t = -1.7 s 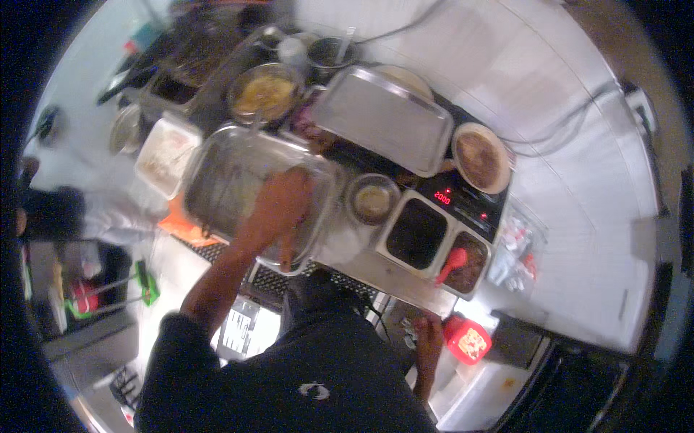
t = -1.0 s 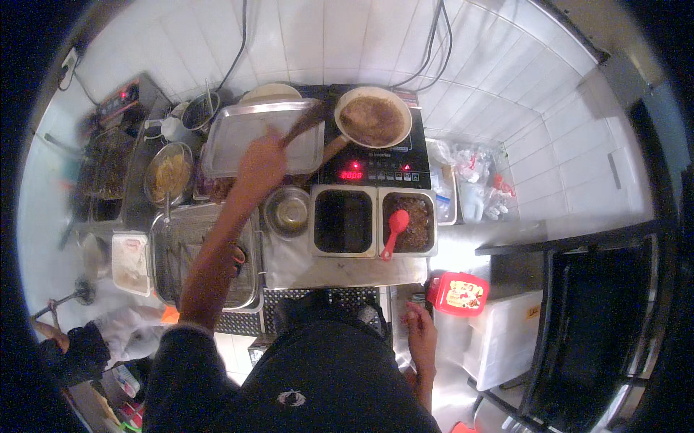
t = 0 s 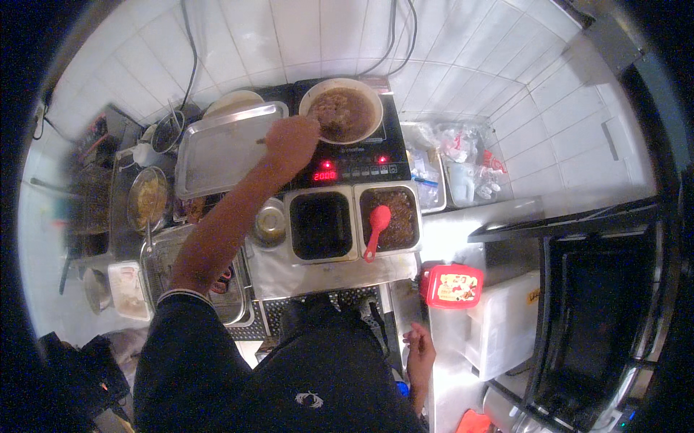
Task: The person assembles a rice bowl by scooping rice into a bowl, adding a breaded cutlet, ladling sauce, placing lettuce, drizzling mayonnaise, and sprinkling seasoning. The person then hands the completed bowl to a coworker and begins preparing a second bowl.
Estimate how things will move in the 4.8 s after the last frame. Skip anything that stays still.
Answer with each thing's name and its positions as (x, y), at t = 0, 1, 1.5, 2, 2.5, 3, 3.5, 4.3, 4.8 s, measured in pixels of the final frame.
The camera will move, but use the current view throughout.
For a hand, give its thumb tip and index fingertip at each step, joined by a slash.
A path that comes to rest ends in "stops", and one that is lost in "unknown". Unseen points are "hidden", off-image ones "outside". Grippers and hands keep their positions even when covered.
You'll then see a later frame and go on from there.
wooden spatula: (312, 124) (319, 117) (319, 113) (326, 116) (329, 121) (321, 116) (322, 118) (210, 293) (211, 294)
left hand: (308, 133)/(304, 134) (309, 120)/(307, 118) (309, 119)/(307, 118) (326, 117)/(324, 113) (320, 122)/(318, 125) (315, 117)/(313, 118) (313, 114)/(312, 114) (222, 306)/(222, 305) (198, 188)/(196, 190)
right hand: (414, 333)/(413, 326) (409, 335)/(408, 327) (406, 336)/(406, 328) (405, 335)/(405, 328) (405, 336)/(406, 329) (407, 326)/(407, 318) (408, 327)/(408, 320) (310, 176)/(316, 168) (296, 167)/(302, 163)

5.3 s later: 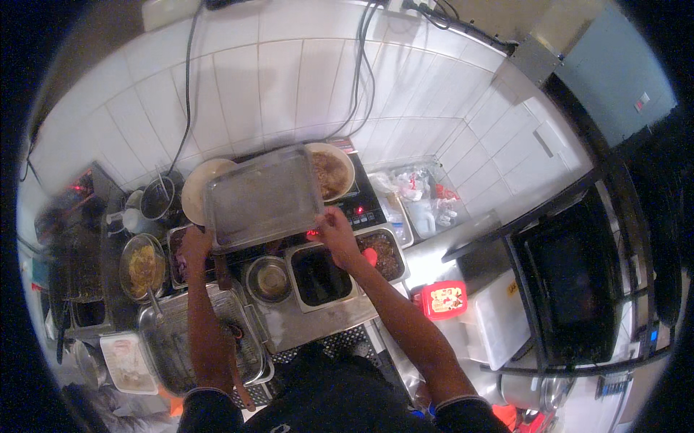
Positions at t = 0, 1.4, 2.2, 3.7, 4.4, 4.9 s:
flat rectangular metal tray: (264, 198) (303, 163) (422, 240) stops
black bowl: hidden hidden hidden hidden (595, 402) outside
left hand: (209, 231)/(200, 233) (255, 162)/(253, 156) (595, 332)/(613, 322) unknown
right hand: (316, 216)/(316, 213) (386, 312)/(395, 302) (480, 425)/(483, 422) (445, 385)/(449, 379) (506, 413)/(507, 403) outside

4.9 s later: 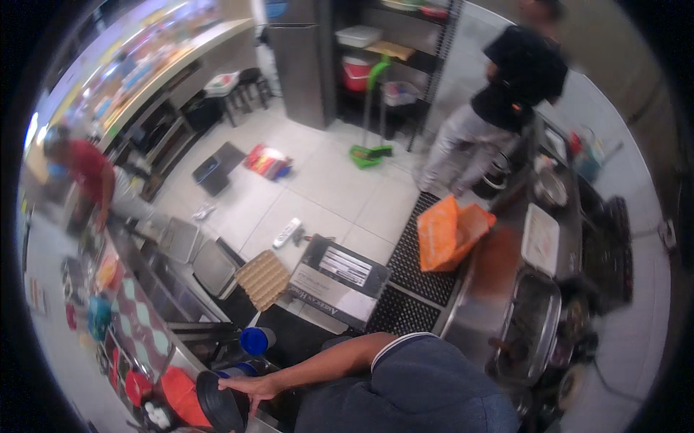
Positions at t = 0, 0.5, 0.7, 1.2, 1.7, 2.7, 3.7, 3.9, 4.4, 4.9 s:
black bowl: (219, 402) (238, 418) (241, 427) (235, 429) stops
left hand: outside outside/(258, 425) outside/(259, 429) outside/(257, 430) outside outside outside outside outside outside
right hand: (216, 381)/(217, 385) (236, 402)/(239, 385) (238, 401)/(243, 393) (245, 402)/(260, 406) (270, 426)/(275, 427) outside outside outside outside outside

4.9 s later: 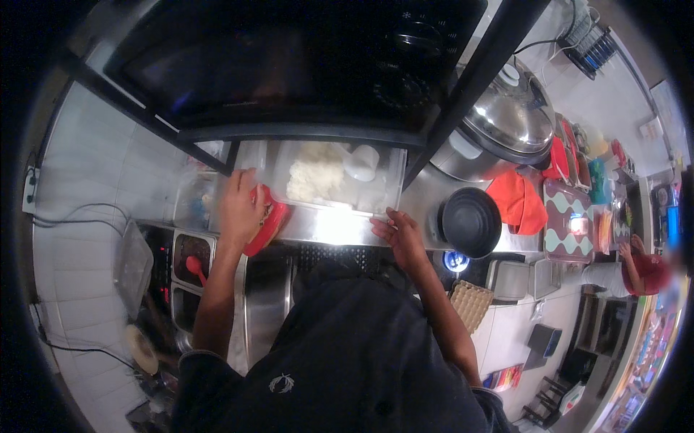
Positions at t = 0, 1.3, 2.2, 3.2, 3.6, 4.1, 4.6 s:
small red box with printed lid: (266, 222) (225, 214) (242, 216) stops
left hand: (256, 188)/(250, 170) (219, 233)/(227, 218) (348, 160)/(353, 148) (295, 182)/(293, 173) (299, 188)/(290, 181) (305, 179)/(293, 173) (326, 183)/(317, 183)
right hand: (391, 210)/(386, 214) (349, 249)/(343, 253) (386, 231)/(378, 226) (361, 206)/(355, 207) (355, 210)/(353, 211) (349, 207)/(349, 209) (353, 204)/(352, 207)

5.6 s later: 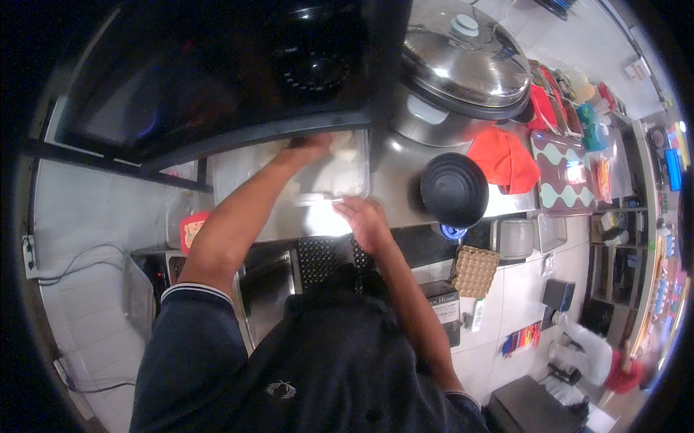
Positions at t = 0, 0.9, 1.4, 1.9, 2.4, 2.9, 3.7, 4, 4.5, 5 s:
black bowl: (454, 189) (454, 189) (454, 189) (445, 191) (435, 192) (438, 190) (437, 190) (435, 189) (436, 190) (446, 189)
white plastic measuring cup: hidden (342, 175) (307, 164) (437, 181) (452, 182) (448, 179) (442, 190) (447, 188) (444, 189) (360, 189)
left hand: (337, 127)/(332, 120) (327, 165)/(329, 171) (283, 160)/(294, 161) (436, 202)/(433, 195) (443, 203)/(443, 198) (438, 205)/(438, 198) (435, 217)/(431, 205) (437, 209)/(442, 199) (437, 212)/(438, 199) (353, 214)/(341, 206)
right hand: (348, 198)/(342, 196) (343, 202)/(338, 197) (404, 223)/(397, 213) (472, 204)/(477, 196) (460, 204)/(450, 207) (460, 204)/(450, 212) (456, 206)/(446, 205) (455, 208)/(445, 201) (455, 209)/(445, 205) (468, 213)/(457, 215)

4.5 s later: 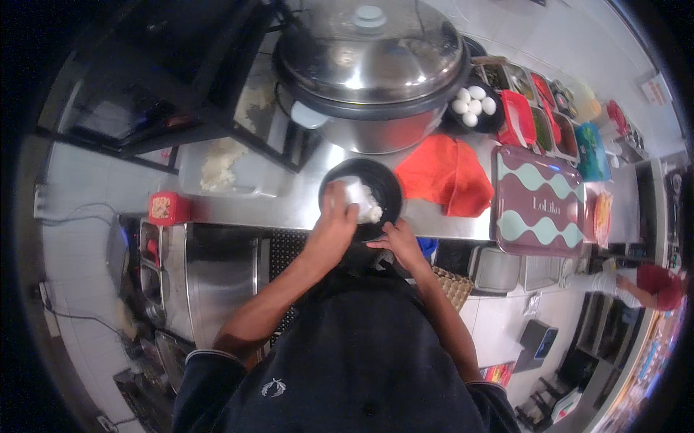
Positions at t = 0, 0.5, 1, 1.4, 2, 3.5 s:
clear plastic rice container: (234, 155) (234, 155) (243, 166) (241, 162) (240, 160) (223, 162)
white plastic measuring cup: (356, 198) (251, 187) hidden hidden hidden (288, 192)
left hand: (344, 221)/(346, 207) (241, 208)/(234, 199) (262, 108)/(260, 97) (261, 113)/(264, 101) (265, 109)/(271, 97) (274, 211)/(273, 202)
right hand: (384, 223)/(378, 216) (393, 228)/(384, 229) (259, 186)/(291, 183) (261, 184)/(279, 168) (265, 180)/(281, 166) (410, 247)/(411, 251)

